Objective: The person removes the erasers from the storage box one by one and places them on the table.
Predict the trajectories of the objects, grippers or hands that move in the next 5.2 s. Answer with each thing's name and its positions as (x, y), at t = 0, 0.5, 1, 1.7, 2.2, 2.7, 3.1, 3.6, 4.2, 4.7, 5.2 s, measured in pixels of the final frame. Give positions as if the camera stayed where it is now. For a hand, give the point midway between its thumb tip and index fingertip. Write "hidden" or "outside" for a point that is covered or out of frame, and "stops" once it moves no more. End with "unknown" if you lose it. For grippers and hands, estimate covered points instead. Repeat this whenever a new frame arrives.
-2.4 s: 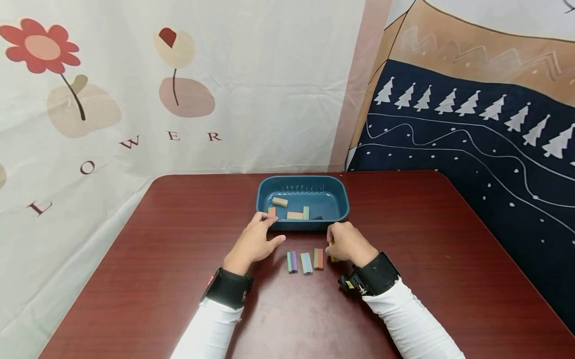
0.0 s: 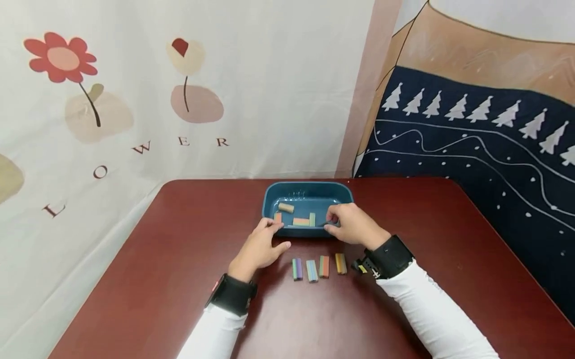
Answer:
beige and grey eraser: (286, 207) (286, 207) (286, 207) (286, 207) (286, 207) (286, 206) (286, 207) (287, 203) (294, 198) (304, 197) (317, 200)
right hand: (329, 224) (322, 209) (311, 198) (296, 198) (288, 206) (284, 209) (280, 210) (285, 206) (289, 199) (299, 199) (315, 204)

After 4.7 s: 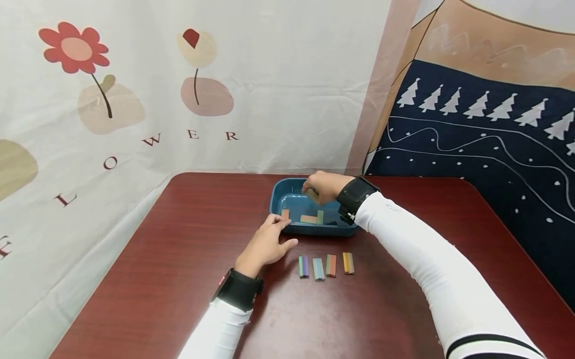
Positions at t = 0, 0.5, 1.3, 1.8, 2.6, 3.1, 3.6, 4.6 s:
beige and grey eraser: (313, 194) (327, 198) (349, 217) (359, 235) (364, 253) (362, 259) stops
right hand: (308, 196) (324, 202) (347, 221) (356, 240) (364, 257) (362, 263) (360, 264) (359, 256)

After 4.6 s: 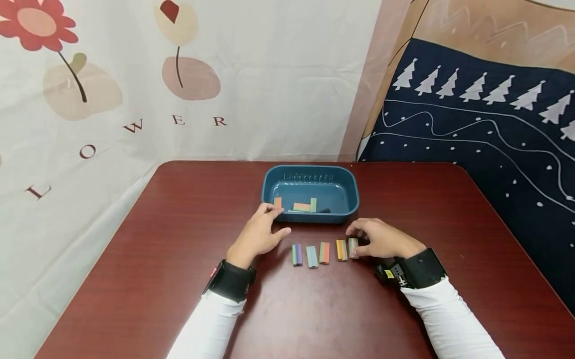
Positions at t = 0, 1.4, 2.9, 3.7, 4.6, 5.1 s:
right hand: (352, 245) (335, 197) (311, 201) (314, 208) (312, 203) (310, 197)

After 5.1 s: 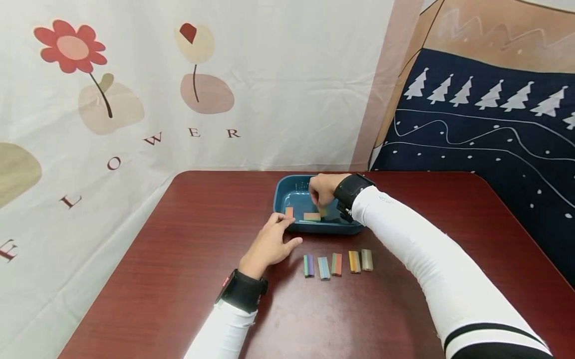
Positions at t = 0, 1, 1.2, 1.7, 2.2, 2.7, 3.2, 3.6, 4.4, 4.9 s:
green and mustard eraser: (323, 210) (333, 203) (339, 207) (355, 224) (373, 244) (379, 251) (377, 257) stops
right hand: (321, 206) (330, 196) (337, 199) (357, 217) (374, 236) (380, 242) (379, 249) (378, 249) (378, 249) (365, 228)

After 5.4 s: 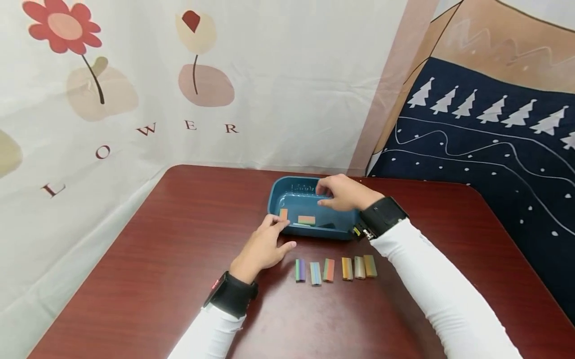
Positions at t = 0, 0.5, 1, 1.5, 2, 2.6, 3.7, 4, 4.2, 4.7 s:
salmon and green eraser: (283, 214) (283, 214) (283, 215) (283, 215) (286, 210) (304, 203) (360, 229) (372, 239) (378, 246) (384, 258)
right hand: (318, 201) (295, 206) (283, 219) (284, 220) (283, 213) (300, 205) (360, 229) (373, 240) (379, 246) (385, 260)

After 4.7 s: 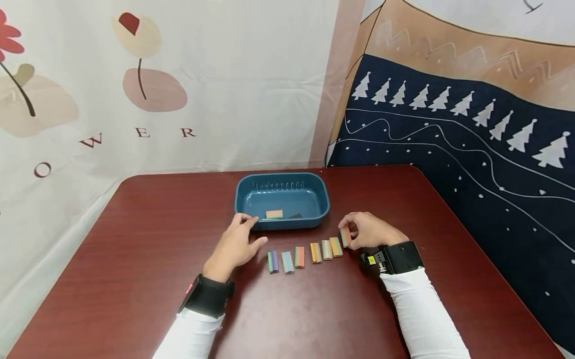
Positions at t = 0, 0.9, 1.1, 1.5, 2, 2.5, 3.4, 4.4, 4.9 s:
right hand: (347, 240) (349, 243) (349, 244) (348, 242) (342, 226) (303, 201) (274, 217) (268, 215) (274, 211)

